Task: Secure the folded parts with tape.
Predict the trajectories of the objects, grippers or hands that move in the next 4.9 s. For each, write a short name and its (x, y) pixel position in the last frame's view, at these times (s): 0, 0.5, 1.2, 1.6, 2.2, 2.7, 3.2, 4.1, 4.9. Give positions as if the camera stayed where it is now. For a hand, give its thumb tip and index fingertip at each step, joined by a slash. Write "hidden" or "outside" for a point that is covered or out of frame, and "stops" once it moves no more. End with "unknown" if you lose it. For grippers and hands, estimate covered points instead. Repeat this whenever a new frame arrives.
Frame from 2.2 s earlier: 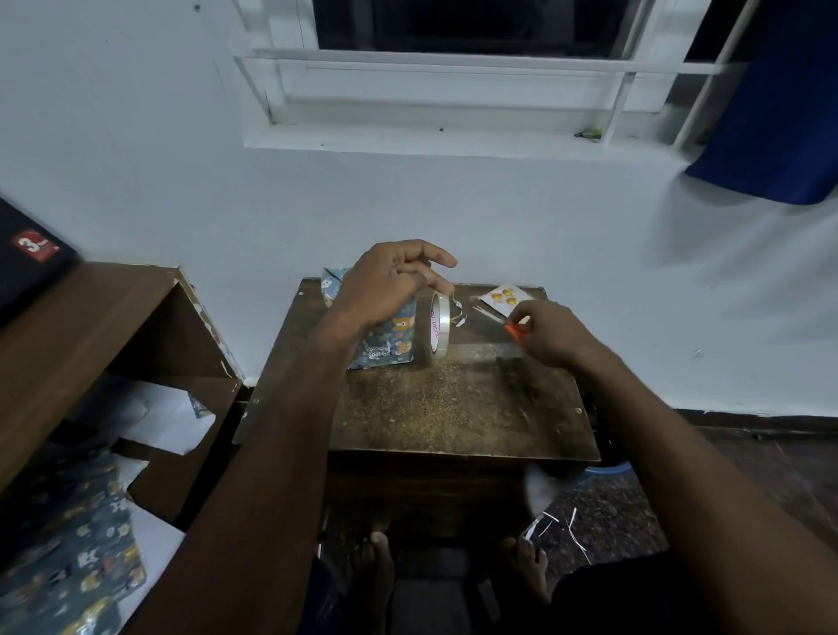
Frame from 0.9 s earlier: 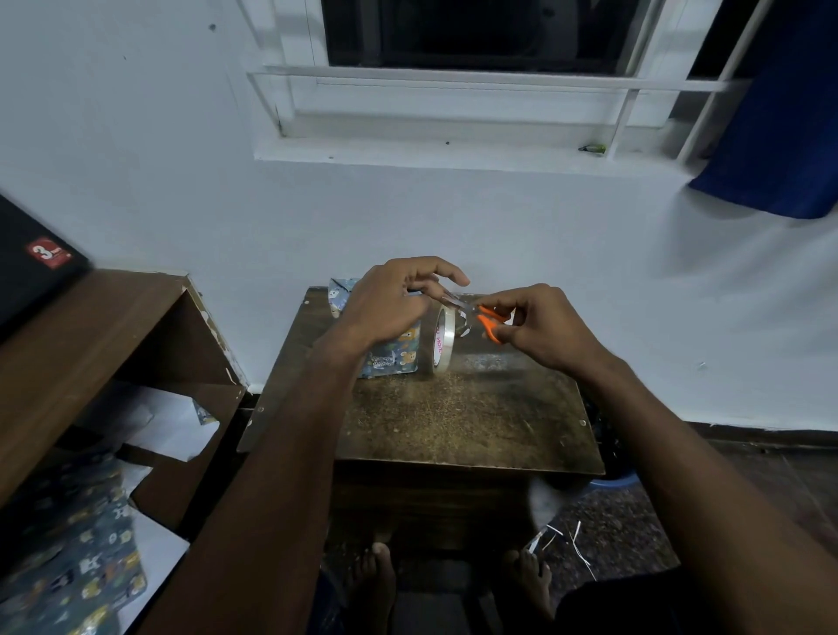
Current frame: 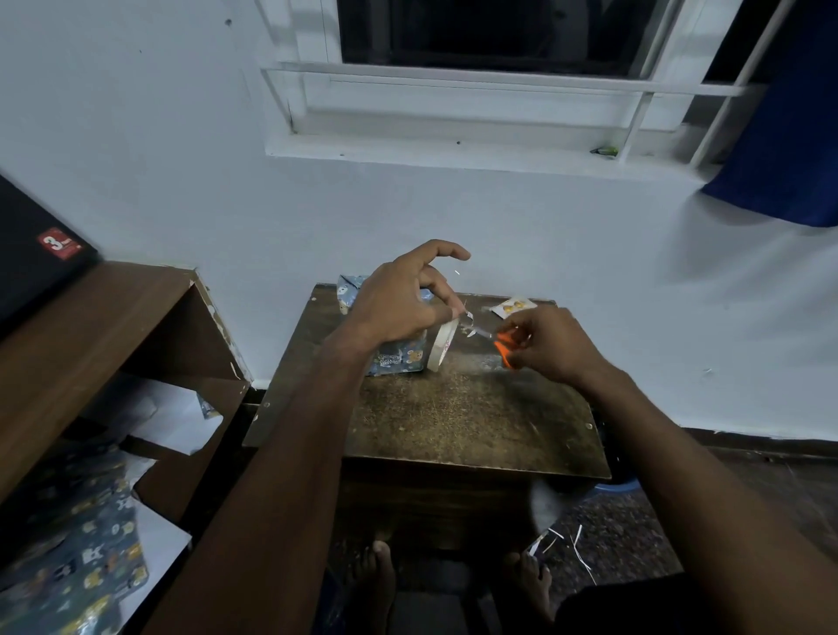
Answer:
roll of clear tape: (444, 342) (445, 348) (450, 324) (444, 377) (450, 385) stops
orange-handled scissors: (500, 343) (492, 375) stops
box wrapped in blue patterned paper: (394, 348) (394, 348) (394, 348) (394, 348) (394, 348) (381, 328) (382, 331) stops
left hand: (460, 310)/(465, 259) (464, 315)/(461, 259) (459, 279)/(438, 234) (422, 233)/(429, 214) (377, 207)/(431, 238) (358, 211)/(407, 259) (366, 228)/(404, 277) (395, 270)/(395, 271) (400, 275)/(387, 256)
right hand: (510, 360)/(496, 337) (455, 332)/(447, 290) (465, 327)/(463, 310) (449, 404)/(453, 380) (410, 314)/(417, 269) (404, 311)/(405, 280) (427, 292)/(404, 282) (407, 293)/(405, 284) (407, 292)/(407, 284)

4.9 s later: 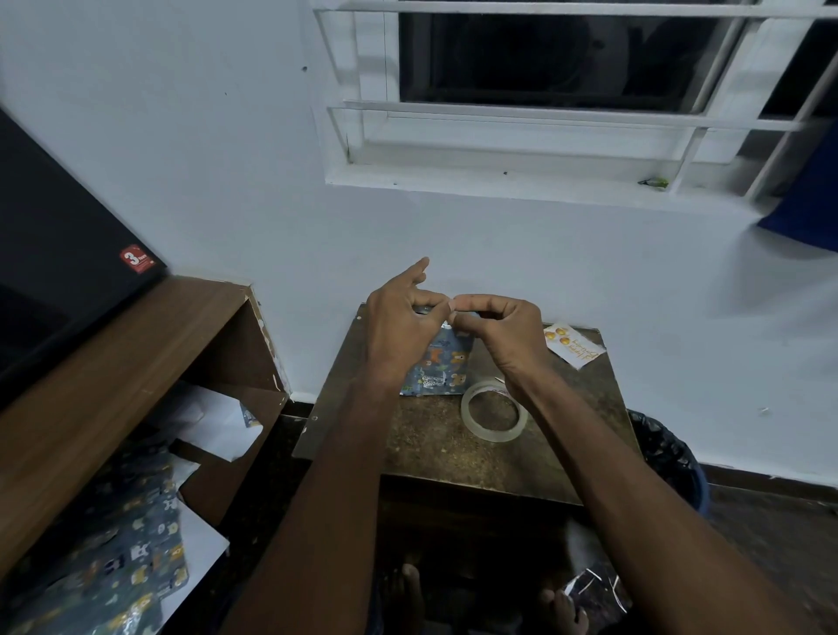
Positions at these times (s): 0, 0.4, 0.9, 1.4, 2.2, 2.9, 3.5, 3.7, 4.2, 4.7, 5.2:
roll of clear tape: (494, 410) (494, 410) (494, 410) (494, 410) (494, 406) (509, 354) (499, 360) stops
orange-handled scissors: (539, 403) (539, 403) (539, 403) (539, 403) (539, 403) (539, 403) (539, 403) (539, 403) (539, 403) (531, 396) (554, 361)
box wrapped in blue patterned paper: (441, 357) (436, 349) (428, 349) (435, 352) (452, 371) stops
left hand: (449, 300)/(437, 280) (413, 275)/(422, 260) (391, 298)/(400, 281) (418, 295)/(452, 273) (450, 318)/(501, 303) (515, 311)/(515, 328) (518, 310)/(516, 310) (506, 297)/(509, 301) (512, 333)/(512, 310) (498, 319)/(515, 309) (484, 319)/(517, 308)
right hand: (456, 316)/(456, 308) (469, 301)/(462, 306) (471, 304)/(460, 305) (463, 303)/(455, 302) (529, 428)/(511, 424) (534, 339)/(524, 338) (508, 343)/(504, 338) (502, 345)/(501, 358) (499, 348)/(489, 346) (540, 399)/(541, 387) (575, 376)/(555, 361)

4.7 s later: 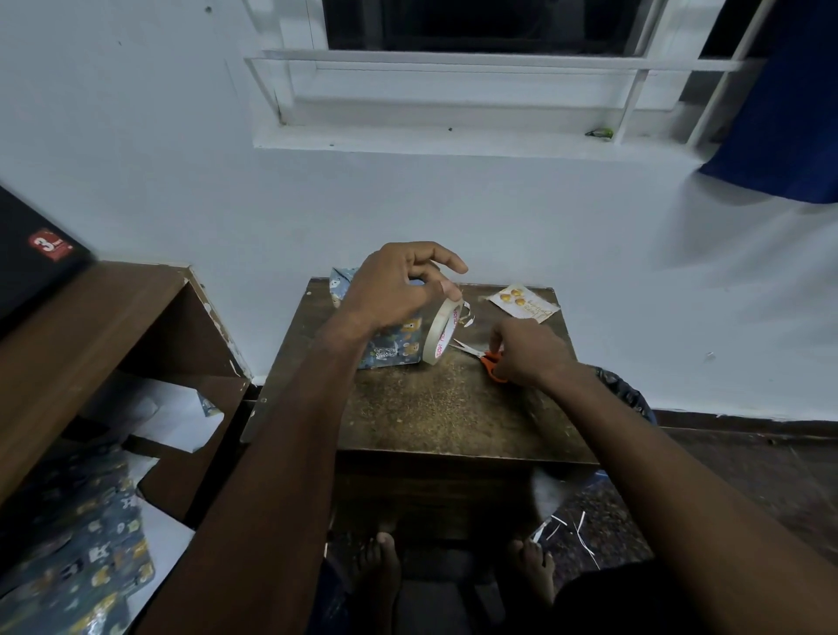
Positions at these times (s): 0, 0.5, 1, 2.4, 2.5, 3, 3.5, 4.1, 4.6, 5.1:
roll of clear tape: (443, 330) (444, 330) (445, 327) (442, 332) (441, 333) (439, 336) (435, 338) (449, 312) (454, 372) (444, 378)
orange-handled scissors: (486, 359) (505, 321) (502, 317) (490, 309) (494, 318) (485, 362) stops
box wrapped in blue patterned paper: (390, 340) (390, 340) (390, 340) (390, 340) (390, 340) (390, 340) (390, 340) (390, 340) (390, 340) (374, 327)
left hand: (443, 282)/(460, 270) (429, 284)/(462, 270) (423, 286)/(462, 269) (426, 292)/(463, 250) (430, 294)/(461, 250) (448, 304)/(459, 249) (454, 305)/(454, 257) (451, 278)/(439, 226) (435, 254)/(409, 183) (357, 197)/(367, 175)
right hand: (495, 361)/(496, 349) (527, 336)/(507, 322) (516, 340)/(496, 315) (499, 325)/(486, 304) (505, 334)/(492, 321) (503, 355)/(486, 343) (459, 316)/(447, 309) (469, 324)/(458, 303) (462, 379)/(456, 371) (391, 309)/(382, 270)

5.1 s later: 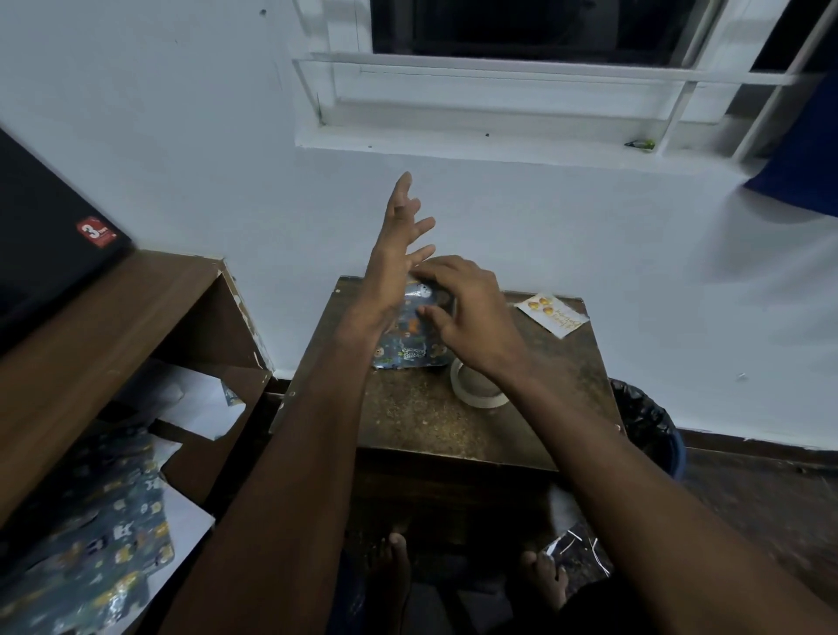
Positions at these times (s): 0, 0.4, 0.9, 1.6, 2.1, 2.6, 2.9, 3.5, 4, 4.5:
roll of clear tape: (479, 384) (479, 384) (479, 384) (479, 384) (479, 384) (479, 384) (479, 384) (479, 384) (477, 378) (491, 329)
box wrapped in blue patterned paper: (414, 329) (398, 321) (394, 322) (398, 321) (400, 321) (400, 319) (396, 319) (412, 335) (431, 328) (431, 328)
left hand: (399, 199)/(407, 177) (347, 201)/(397, 229) (369, 231)/(399, 271) (373, 235)/(399, 270) (399, 273)/(400, 266) (391, 265)/(386, 241) (380, 258)/(387, 245) (439, 271)/(468, 253) (461, 282)/(498, 279) (476, 281)/(494, 279)
right hand: (423, 311)/(416, 272) (438, 310)/(410, 282) (434, 302)/(399, 279) (436, 299)/(403, 278) (441, 304)/(404, 283) (444, 304)/(406, 278) (434, 304)/(418, 288) (435, 314)/(445, 267) (482, 414)/(484, 389) (508, 318)/(504, 323)

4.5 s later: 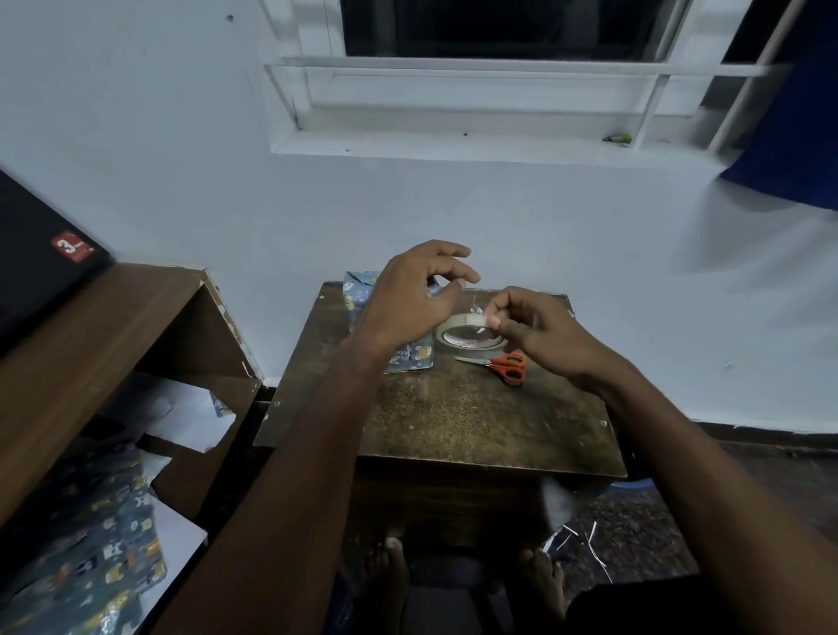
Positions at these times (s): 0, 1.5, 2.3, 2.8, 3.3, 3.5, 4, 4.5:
orange-handled scissors: (500, 365) (500, 365) (524, 364) (529, 340) (523, 327) (522, 325) (513, 320) (509, 315)
left hand: (457, 283)/(475, 280) (486, 306)/(486, 279) (446, 290)/(486, 285) stops
right hand: (491, 319)/(487, 324) (487, 337)/(478, 324) (529, 361)/(524, 357) (543, 354)/(529, 344) (525, 352)/(520, 332) (521, 359)/(522, 331) (514, 340)/(500, 315) (513, 333)/(498, 302)

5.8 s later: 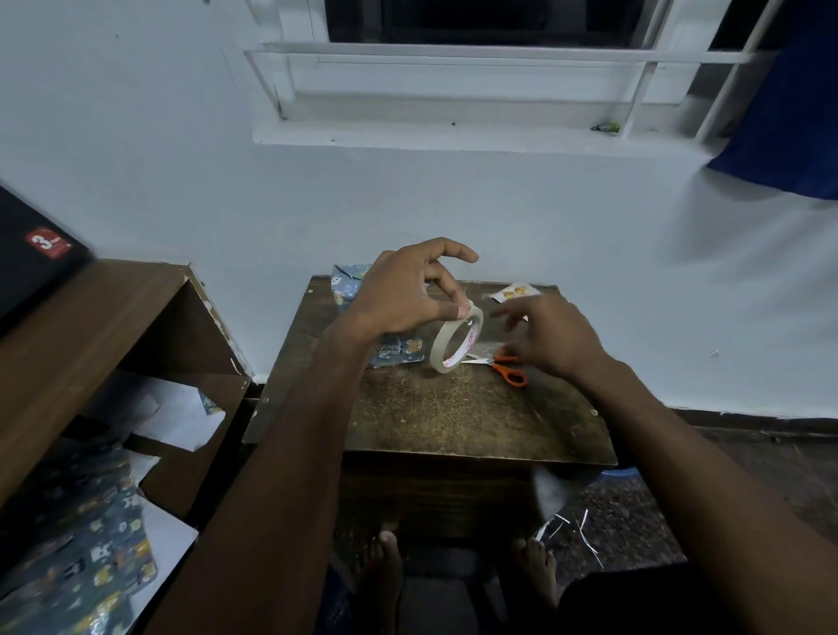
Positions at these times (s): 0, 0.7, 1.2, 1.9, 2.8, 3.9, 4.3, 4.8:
roll of clear tape: (457, 338) (463, 326) (463, 319) (453, 372) stops
box wrapped in blue patterned paper: (392, 342) (392, 342) (392, 342) (392, 342) (400, 304) (397, 306) (399, 307) (401, 313)
left hand: (471, 312)/(474, 262) (472, 289)/(464, 234) (466, 263)/(455, 215) (386, 193)/(383, 172) (397, 274)/(385, 223) (413, 294)/(417, 261) (408, 295)/(415, 266) (402, 271)/(401, 258)
right hand: (500, 352)/(489, 315) (478, 317)/(480, 309) (474, 336)/(480, 325) (425, 297)/(445, 268) (394, 298)/(418, 284) (423, 280)/(422, 289) (423, 286)/(425, 288) (422, 289)/(427, 287)

